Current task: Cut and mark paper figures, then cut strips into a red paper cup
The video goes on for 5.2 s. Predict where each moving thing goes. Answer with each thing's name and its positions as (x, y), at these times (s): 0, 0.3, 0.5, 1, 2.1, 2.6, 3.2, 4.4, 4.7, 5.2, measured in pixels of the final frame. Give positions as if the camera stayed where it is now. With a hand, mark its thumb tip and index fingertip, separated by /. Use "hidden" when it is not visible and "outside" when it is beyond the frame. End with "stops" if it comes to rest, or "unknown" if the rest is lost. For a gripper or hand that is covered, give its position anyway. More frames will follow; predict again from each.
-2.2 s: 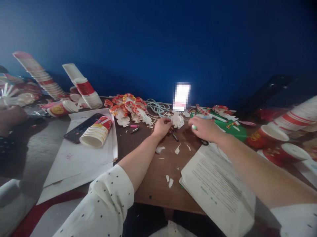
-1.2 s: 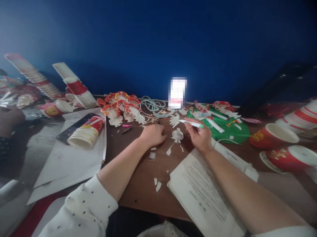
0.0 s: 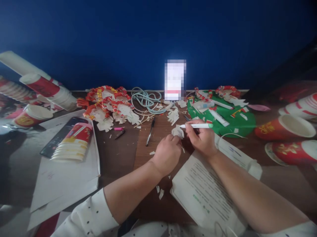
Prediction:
white marker with green cap: (197, 126) (194, 126) (193, 126) (191, 127) stops
right hand: (187, 125)/(187, 125) (185, 125)/(185, 125) (184, 126)/(184, 126) (182, 126)/(182, 127) stops

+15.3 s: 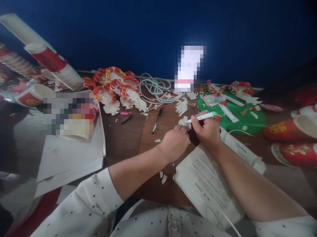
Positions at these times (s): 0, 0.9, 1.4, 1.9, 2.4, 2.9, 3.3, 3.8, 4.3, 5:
white marker with green cap: (202, 117) (201, 117) (200, 118) (200, 118) (209, 118) (208, 118) (204, 119) (207, 119) (208, 117) (209, 117)
left hand: (184, 138)/(185, 135) (185, 138)/(185, 135) (185, 139)/(185, 136) (185, 138)/(185, 135) (184, 138)/(185, 134) (184, 139)/(185, 136) (187, 137)/(190, 129) (197, 152)/(202, 147) (198, 157)/(206, 153) (200, 155)/(205, 149)
right hand: (192, 117)/(194, 120) (191, 117)/(193, 121) (191, 117)/(192, 121) (190, 118)/(192, 121) (200, 115)/(200, 117) (201, 114)/(199, 110) (199, 116)/(196, 112) (200, 115)/(198, 108) stops

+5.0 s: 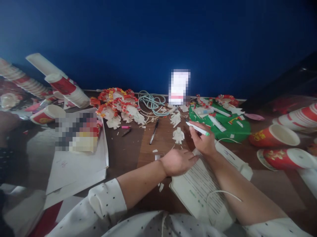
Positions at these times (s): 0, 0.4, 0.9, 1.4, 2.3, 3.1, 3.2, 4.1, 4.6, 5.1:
white marker with green cap: (198, 129) (199, 128) (197, 127) (194, 128) (191, 128) (193, 129) (192, 129) (193, 129) (190, 130) (189, 130)
left hand: (193, 164)/(197, 158) (192, 159)/(194, 154) (181, 148)/(184, 139) (180, 149)/(182, 141) (181, 149)/(182, 142) stops
right hand: (192, 128)/(189, 123) (192, 128)/(190, 124) (190, 128)/(190, 127) (186, 129)/(186, 130) (184, 130)/(185, 130) (186, 130)/(185, 130) (185, 130)/(185, 130) (184, 130)/(184, 130) (183, 132)/(182, 131) (182, 132)/(181, 132)

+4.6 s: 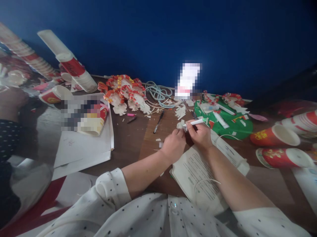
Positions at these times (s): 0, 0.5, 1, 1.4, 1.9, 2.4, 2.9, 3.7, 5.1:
white marker with green cap: (195, 122) (194, 122) (195, 122) (194, 122) (193, 122) (194, 123) (192, 123) (206, 122) (193, 127)
right hand: (187, 123)/(186, 123) (186, 123)/(185, 124) (187, 123)/(186, 123) (186, 123)/(184, 123) (185, 123)/(183, 123) (186, 123)/(183, 122) (184, 123)/(182, 122) (199, 118)/(197, 114) (188, 124)/(188, 119)

